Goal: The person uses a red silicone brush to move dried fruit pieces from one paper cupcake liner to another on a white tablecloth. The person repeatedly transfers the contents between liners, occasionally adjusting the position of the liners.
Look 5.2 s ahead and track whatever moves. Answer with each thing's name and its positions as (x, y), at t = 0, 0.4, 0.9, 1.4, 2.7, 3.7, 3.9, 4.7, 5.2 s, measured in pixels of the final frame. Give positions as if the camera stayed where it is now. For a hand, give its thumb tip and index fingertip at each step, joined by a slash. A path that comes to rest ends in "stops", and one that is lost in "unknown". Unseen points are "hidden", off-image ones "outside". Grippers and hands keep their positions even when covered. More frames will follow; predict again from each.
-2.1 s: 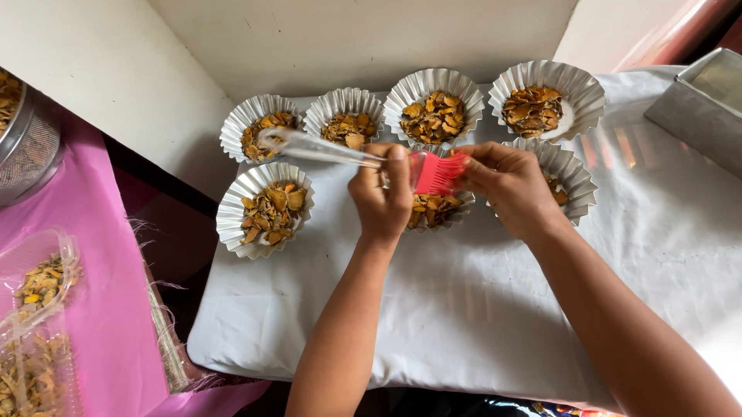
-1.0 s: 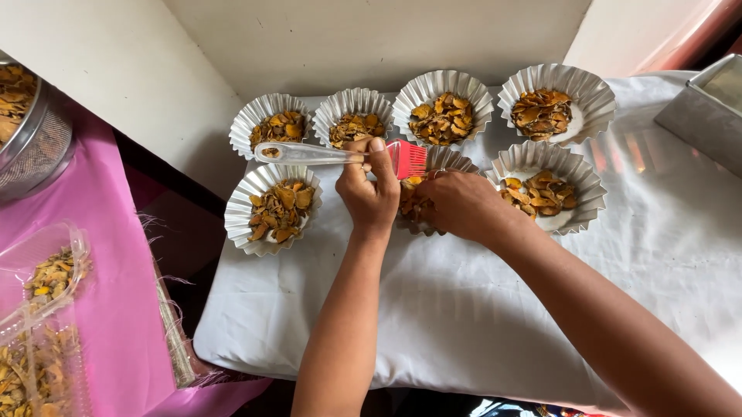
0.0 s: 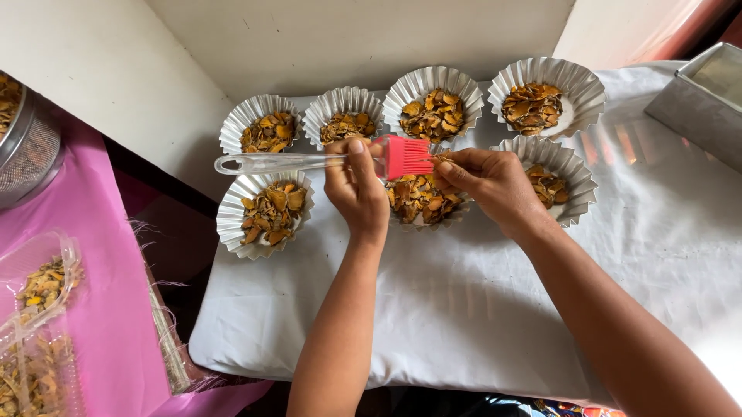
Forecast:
red silicone brush with clear handle: (327, 161) (336, 153) (341, 155) (325, 158) (361, 202) (372, 176) (361, 170) (323, 173) (328, 171)
dried orange-brown slice: (441, 163) (503, 155) hidden hidden hidden hidden hidden hidden hidden
left hand: (359, 144)/(372, 145) (370, 143)/(377, 143) (371, 142)/(379, 146) (357, 140)/(363, 142) (400, 177)/(406, 168) (407, 157)/(410, 154) (396, 153)/(400, 150) (350, 144)/(352, 135) (356, 144)/(358, 136)
right hand: (440, 164)/(436, 163) (508, 161)/(507, 163) (496, 175)/(500, 163) (423, 207)/(426, 206) (455, 179)/(451, 169) (506, 182)/(505, 183) (493, 185)/(496, 189) (399, 214)/(412, 211) (402, 201)/(402, 198)

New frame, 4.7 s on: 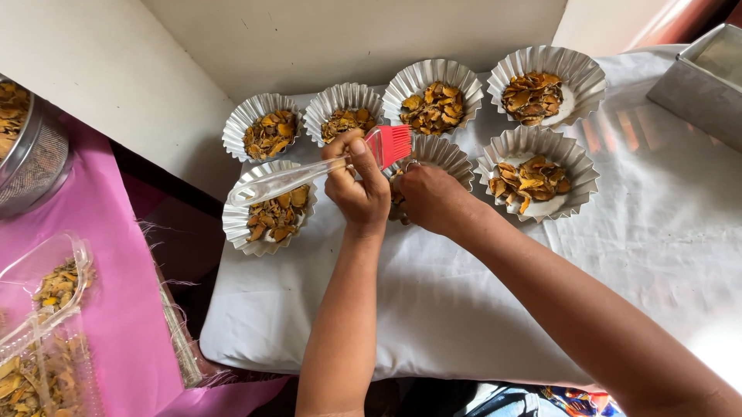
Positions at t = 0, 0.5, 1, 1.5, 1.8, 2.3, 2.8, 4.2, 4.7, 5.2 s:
red silicone brush with clear handle: (326, 168) (330, 166) (335, 169) (401, 207) (398, 204) (387, 215) (424, 217) (374, 187) (343, 183) (345, 184)
dried orange-brown slice: hidden hidden (430, 166) (444, 161) (452, 158) (467, 152) (467, 153) hidden hidden hidden
left hand: (352, 138)/(354, 129) (358, 138)/(360, 130) (364, 142)/(366, 131) (438, 185)/(441, 174) (438, 184)/(438, 170) (425, 187)/(421, 164) (472, 184)/(469, 171) (410, 162)/(409, 151) (377, 154)/(375, 141) (379, 152)/(376, 139)
right hand: (403, 208)/(415, 204) (405, 194)/(405, 192) (432, 167)/(432, 157) (461, 181)/(451, 169) (478, 172)/(467, 166) (481, 163)/(477, 146) (477, 166)/(475, 149) (496, 182)/(490, 182) (397, 212)/(403, 210) (417, 198)/(423, 200)

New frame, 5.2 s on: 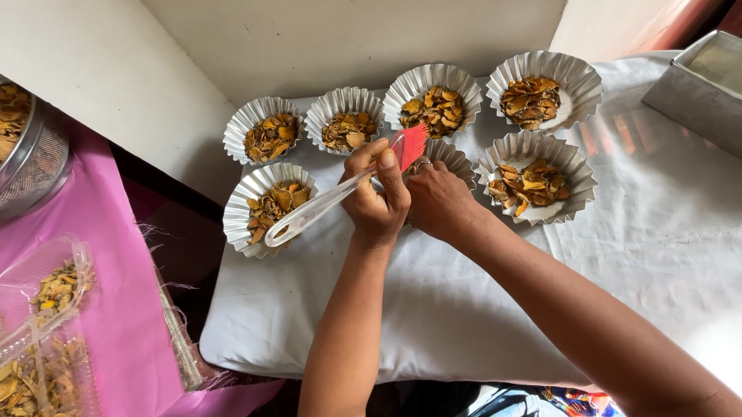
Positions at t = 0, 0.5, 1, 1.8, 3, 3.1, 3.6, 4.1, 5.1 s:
red silicone brush with clear handle: (350, 185) (352, 185) (337, 192) (393, 189) (383, 182) (371, 176) (359, 177) (346, 175) (374, 173)
dried orange-brown slice: hidden hidden (437, 171) (477, 162) (524, 141) (524, 143) hidden hidden hidden
left hand: (383, 154)/(381, 141) (388, 155)/(385, 143) (374, 167)/(377, 151) (431, 166)/(430, 150) (416, 159)/(412, 144) (406, 158)/(399, 142) (392, 151)/(389, 136) (378, 145)/(376, 131) (410, 156)/(409, 145)
right hand: (419, 201)/(424, 203) (420, 198)/(424, 201) (445, 168)/(438, 155) (486, 160)/(485, 148) (539, 141)/(531, 131) (542, 141)/(531, 131) (469, 176)/(460, 165) (414, 184)/(431, 194) (525, 144)/(526, 134)

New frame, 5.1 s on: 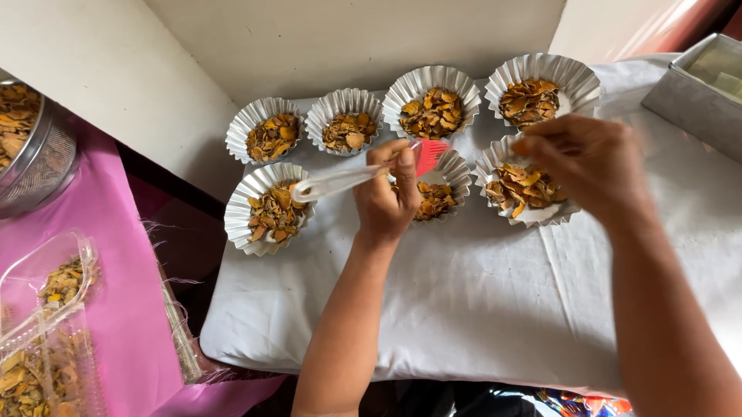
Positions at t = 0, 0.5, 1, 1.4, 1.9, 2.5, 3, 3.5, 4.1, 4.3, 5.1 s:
red silicone brush with clear handle: (371, 173) (333, 173) (327, 168) (355, 156) (342, 154) (329, 160) (328, 158) (321, 158) (336, 153) (313, 161) (309, 158)
dried orange-brown slice: hidden hidden hidden (437, 159) (534, 160) hidden hidden hidden hidden hidden hidden
left hand: (407, 157)/(406, 145) (368, 144)/(366, 131) (360, 142)/(360, 132) (377, 146)/(385, 147) (375, 143)/(379, 144) (364, 138)/(371, 141) (361, 139)/(368, 140) (359, 140)/(368, 143) (371, 142)/(375, 144) (347, 137)/(354, 139) (341, 136)/(346, 138)
right hand: (524, 144)/(525, 134) (459, 171)/(450, 155) (409, 183)/(411, 180) (439, 166)/(441, 165) (541, 165)/(540, 168) (445, 182)/(439, 170) (407, 186)/(410, 180) (443, 153)/(447, 149) (540, 153)/(544, 159) (461, 175)/(461, 162) (405, 183)/(406, 172)

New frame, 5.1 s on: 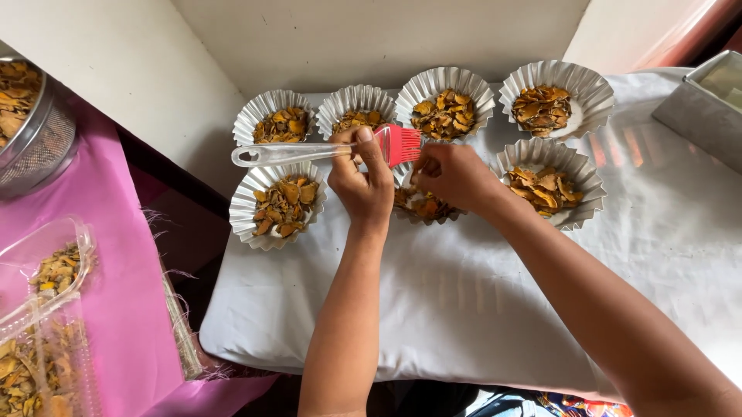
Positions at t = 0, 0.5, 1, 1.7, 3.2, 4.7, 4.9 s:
red silicone brush with clear handle: (329, 151) (349, 152) (355, 147) (341, 150) (332, 148) (342, 140) (344, 141)
dried orange-brown slice: (414, 180) (448, 145) hidden hidden hidden hidden hidden
left hand: (363, 131)/(367, 133) (386, 139)/(393, 142) (390, 138)/(392, 138) (376, 133)/(382, 136) (368, 132)/(373, 135) (380, 134)/(384, 139) (381, 133)/(384, 138)
right hand: (417, 183)/(418, 172) (447, 150)/(451, 142) (513, 175)/(517, 155) (433, 193)/(433, 188) (446, 197)/(452, 190) (519, 160)/(514, 144) (539, 175)/(536, 162)

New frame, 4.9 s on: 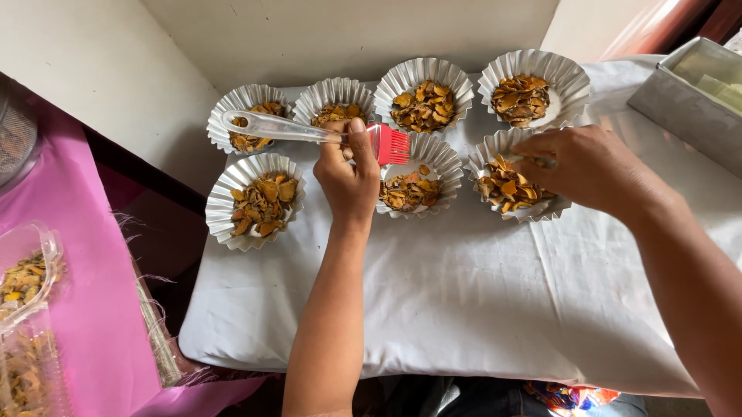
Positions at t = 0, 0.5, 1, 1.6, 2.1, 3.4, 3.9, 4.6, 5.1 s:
red silicone brush with clear handle: (318, 136) (313, 136) (306, 139) (330, 135) (304, 136) (319, 136) (329, 134) (340, 134) (339, 134)
fluted silver cup of dried slices: (523, 175) (523, 175) (523, 175) (523, 175) (523, 175) (523, 175) (523, 175) (527, 173) (536, 168)
left hand: (356, 127)/(360, 132) (345, 122)/(351, 129) (337, 121)/(349, 128) (362, 125)/(370, 134) (338, 124)/(343, 124) (357, 122)/(363, 130) (364, 126)/(367, 132) stops
right hand: (517, 166)/(514, 153) (416, 202)/(419, 191) (427, 157)/(425, 145) (439, 140)/(438, 134) (505, 152)/(520, 161) (431, 170)/(433, 158) (517, 161)/(513, 150) (469, 185)/(477, 169) (475, 180)/(484, 169)

